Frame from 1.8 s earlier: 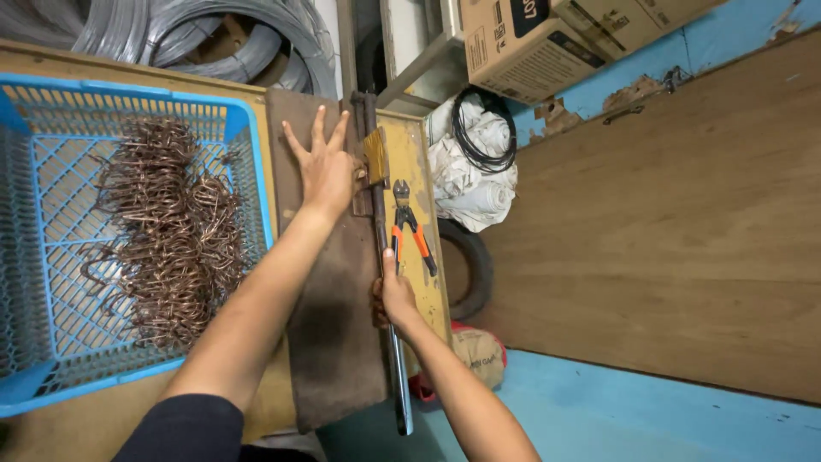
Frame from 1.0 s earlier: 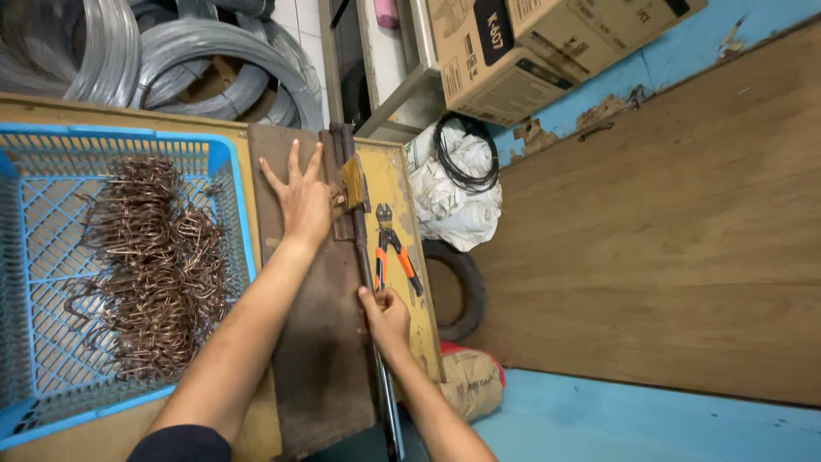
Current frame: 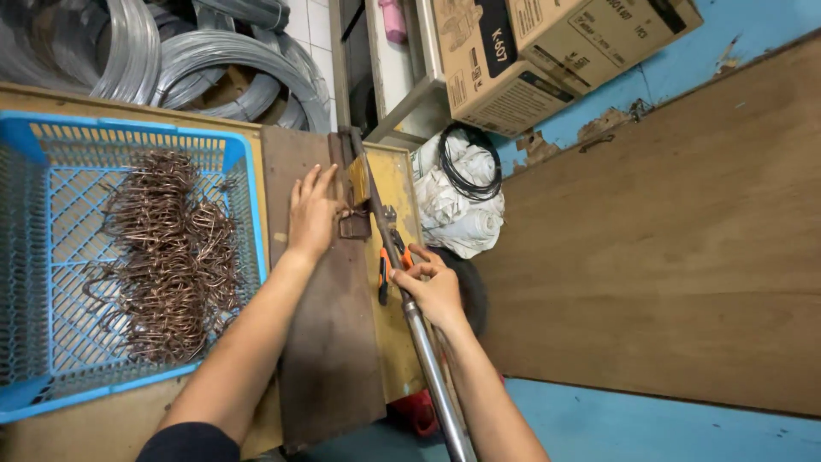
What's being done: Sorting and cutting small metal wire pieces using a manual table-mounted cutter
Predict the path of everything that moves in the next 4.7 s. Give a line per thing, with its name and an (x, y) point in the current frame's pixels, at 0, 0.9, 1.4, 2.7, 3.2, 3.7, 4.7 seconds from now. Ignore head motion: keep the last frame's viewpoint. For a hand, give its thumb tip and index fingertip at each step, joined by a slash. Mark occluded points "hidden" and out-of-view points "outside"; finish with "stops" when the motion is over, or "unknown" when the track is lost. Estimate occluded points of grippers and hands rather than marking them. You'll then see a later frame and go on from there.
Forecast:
metal cutter lever with chrome handle: (404, 290) (368, 271) stops
small copper-colored wire piece: (348, 213) (277, 298) (220, 218) hidden hidden hidden hidden
small copper-colored wire piece: hidden hidden hidden hidden hidden outside (231, 232)
left hand: (348, 212)/(348, 211) (253, 311)/(254, 309) (192, 307)/(198, 286) outside outside outside (196, 246)/(203, 238)
right hand: (391, 275)/(399, 279) (295, 316)/(302, 302) (220, 215)/(229, 209) outside outside outside (261, 219)/(262, 240)

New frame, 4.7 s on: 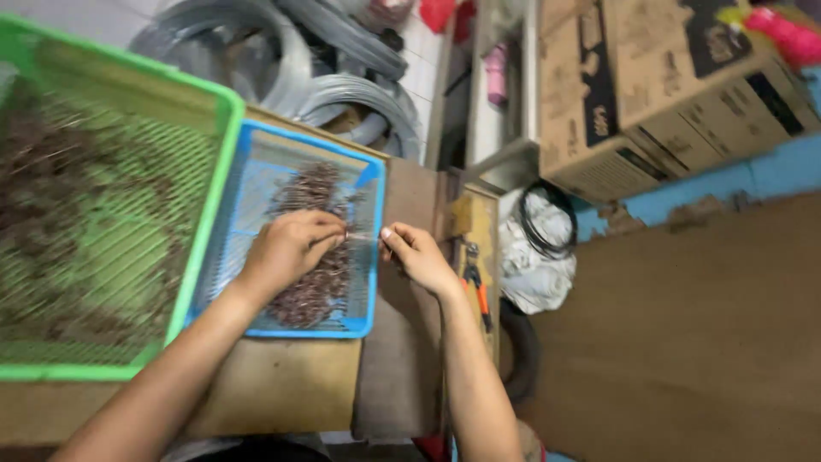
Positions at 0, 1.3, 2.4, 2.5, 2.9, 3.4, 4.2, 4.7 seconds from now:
metal cutter lever with chrome handle: (452, 282) (481, 320) (460, 324) (461, 326) (460, 329) (462, 323) (457, 316) (455, 313)
small copper-colored wire piece: (363, 236) (436, 235) (445, 233) (446, 234) (444, 237) (447, 235) (453, 228) (451, 229)
left hand: (340, 241)/(346, 236) (432, 234)/(432, 222) (441, 235)/(444, 232) (441, 235)/(444, 232) (440, 238)/(442, 232) (441, 235)/(443, 231) (448, 226)/(451, 223) (454, 223)/(449, 224)
right hand: (385, 231)/(381, 249) (477, 323)/(481, 330) (453, 328)/(459, 335) (455, 326)/(458, 334) (468, 305)/(436, 329) (468, 297)/(446, 335) (461, 297)/(437, 337) (457, 297)/(435, 339)

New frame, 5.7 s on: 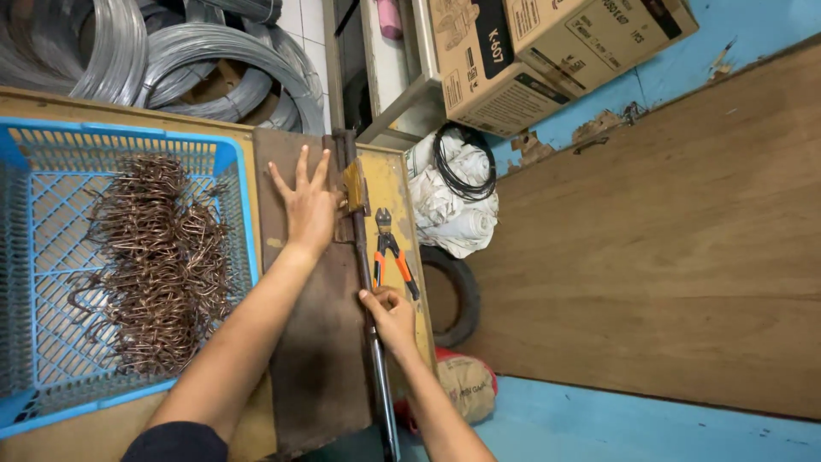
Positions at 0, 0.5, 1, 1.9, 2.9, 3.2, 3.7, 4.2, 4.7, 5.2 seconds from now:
metal cutter lever with chrome handle: (368, 296) (396, 288) (401, 284) (378, 296) (369, 287) stops
small copper-colored wire piece: (343, 201) (344, 202) (345, 200) (337, 224) (293, 268) (231, 275) hidden hidden hidden hidden
left hand: (343, 196)/(343, 200) (340, 205)/(340, 199) (341, 203)/(342, 198) (324, 230)/(323, 226) (277, 279)/(274, 271) (218, 305)/(210, 300) (171, 326)/(176, 316) outside outside outside
right hand: (362, 293)/(370, 302) (385, 276)/(393, 282) (392, 273)/(401, 280) (373, 293)/(381, 295) (308, 269)/(313, 261) (235, 269)/(240, 264) (228, 269)/(224, 256) outside outside outside

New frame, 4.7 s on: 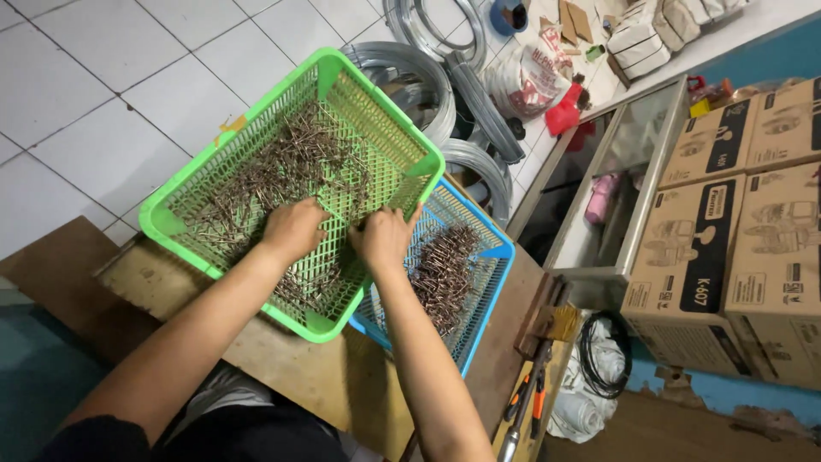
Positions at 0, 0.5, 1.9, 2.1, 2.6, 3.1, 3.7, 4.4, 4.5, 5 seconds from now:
metal cutter lever with chrome handle: (522, 406) (522, 406) (522, 410) (521, 411) (573, 439) (561, 434) (568, 439) (538, 427) stops
small copper-colored wire piece: hidden (359, 192) (537, 326) (536, 329) (537, 328) (535, 332) (531, 332) (542, 336) stops
left hand: (325, 235)/(325, 224) (327, 228)/(327, 215) (525, 324)/(525, 320) (529, 327)/(527, 324) (532, 323)/(526, 321) (531, 325)/(527, 321) (527, 330)/(525, 326) (540, 339)/(536, 341) (541, 339)/(537, 336) (543, 335)/(545, 332)
right hand: (352, 230)/(369, 226) (370, 190)/(374, 188) (507, 426)/(509, 435) (510, 423)/(511, 430) (568, 440)/(570, 449) (550, 440)/(552, 445) (558, 442)/(560, 448) (525, 431)/(526, 439) (528, 429)/(526, 441) (556, 403)/(502, 414)

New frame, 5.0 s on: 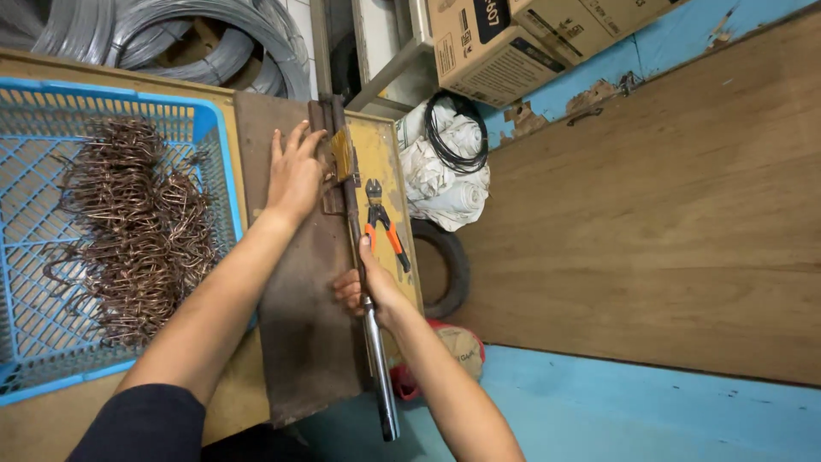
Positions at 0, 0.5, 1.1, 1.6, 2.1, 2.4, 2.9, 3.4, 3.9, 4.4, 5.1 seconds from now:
metal cutter lever with chrome handle: (364, 272) (363, 267) (356, 259) (356, 258) (359, 262) (362, 271) (392, 251) (358, 269) (351, 265) stops
small copper-colored wire piece: (330, 177) (332, 178) (334, 176) (333, 173) (334, 176) (327, 181) (337, 215) (299, 247) (227, 263) (177, 161) hidden
left hand: (326, 176)/(327, 171) (331, 176)/(326, 167) (330, 169)/(332, 164) (326, 169)/(331, 169) (327, 172)/(325, 164) (327, 173)/(330, 179) (328, 215)/(327, 212) (285, 255)/(278, 252) (220, 273)/(215, 270) (34, 330)/(43, 315) outside
right hand: (369, 240)/(334, 286) (362, 240)/(342, 290) (353, 239)/(335, 292) (352, 239)/(335, 292) (350, 258)/(356, 271) (354, 264)/(361, 274) (382, 238)/(391, 246) (351, 265)/(361, 268) (236, 259)/(236, 254) (179, 161)/(192, 161) outside

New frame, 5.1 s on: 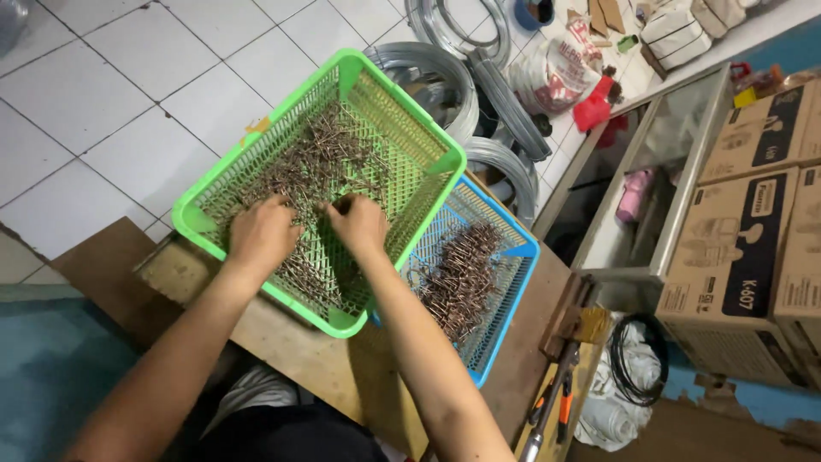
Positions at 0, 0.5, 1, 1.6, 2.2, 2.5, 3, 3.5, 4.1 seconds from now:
metal cutter lever with chrome handle: (549, 403) (549, 403) (549, 403) (549, 403) (547, 416) (578, 436) (574, 435) (551, 427) (562, 430)
small copper-colored wire piece: hidden (363, 227) (422, 252) (532, 336) (556, 328) (548, 326) (549, 329) (560, 332) (573, 339)
left hand: (300, 229)/(299, 222) (298, 223)/(294, 218) (399, 247)/(408, 240) (521, 332)/(525, 329) (552, 322)/(552, 320) (543, 323)/(540, 318) (550, 324)/(550, 315) (558, 329)/(558, 325) (577, 333)/(572, 331)
right hand: (324, 208)/(335, 212) (367, 230)/(366, 229) (442, 255)/(433, 257) (561, 377)/(569, 381) (541, 425)/(544, 437) (577, 436)/(579, 448) (573, 436)/(574, 446) (546, 426)/(548, 439) (583, 408)/(545, 433)

